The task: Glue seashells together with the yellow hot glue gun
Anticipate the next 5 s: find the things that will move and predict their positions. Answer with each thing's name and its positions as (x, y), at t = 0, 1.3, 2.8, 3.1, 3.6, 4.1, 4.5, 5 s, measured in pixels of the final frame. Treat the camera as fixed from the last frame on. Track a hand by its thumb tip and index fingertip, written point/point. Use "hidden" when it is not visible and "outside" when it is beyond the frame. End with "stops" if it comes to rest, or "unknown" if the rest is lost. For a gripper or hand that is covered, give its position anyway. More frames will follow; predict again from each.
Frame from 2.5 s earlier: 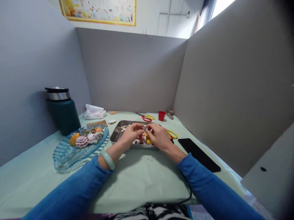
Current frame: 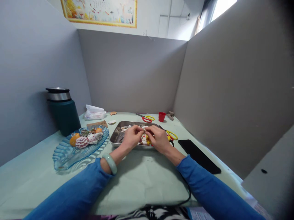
small seashell ornament: (144, 130) (146, 128) (136, 123) (138, 125) (104, 116) (97, 130) hidden hidden
left hand: (144, 131)/(143, 132) (146, 128)/(145, 130) (138, 123)/(137, 120) (140, 127)/(139, 122) (107, 121)/(105, 118) (99, 130)/(96, 129) (102, 126)/(101, 126) (126, 139)/(126, 137)
right hand: (147, 132)/(144, 130) (148, 130)/(149, 125) (148, 132)/(146, 131) (148, 132)/(146, 132) (148, 132)/(145, 133) (148, 133)/(145, 133) (148, 133)/(146, 133) (153, 132)/(154, 133)

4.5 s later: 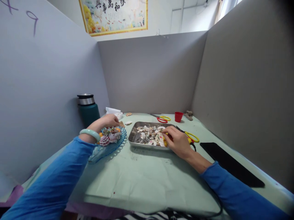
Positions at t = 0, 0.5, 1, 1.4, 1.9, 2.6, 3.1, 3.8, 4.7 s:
yellow hot glue gun: (166, 141) (170, 141) (170, 141) (170, 141) (170, 139) (171, 140) (185, 139) stops
small metal clip: hidden hidden hidden hidden hidden (140, 130) (149, 129) (147, 131) (151, 129)
left hand: (120, 127)/(119, 126) (143, 139)/(142, 137) (138, 137)/(141, 135) (137, 133)/(142, 133) (139, 134)/(141, 134) (140, 130)/(142, 130) (149, 131)/(149, 131) (143, 133)/(148, 132) (154, 130)/(152, 129)
right hand: (165, 134)/(162, 134) (170, 133)/(172, 134) (169, 136)/(171, 137) (174, 144)/(174, 138) (175, 144)/(171, 136) (175, 141)/(172, 134) (155, 130)/(156, 132) (155, 131)/(155, 133) (156, 128)/(156, 132)

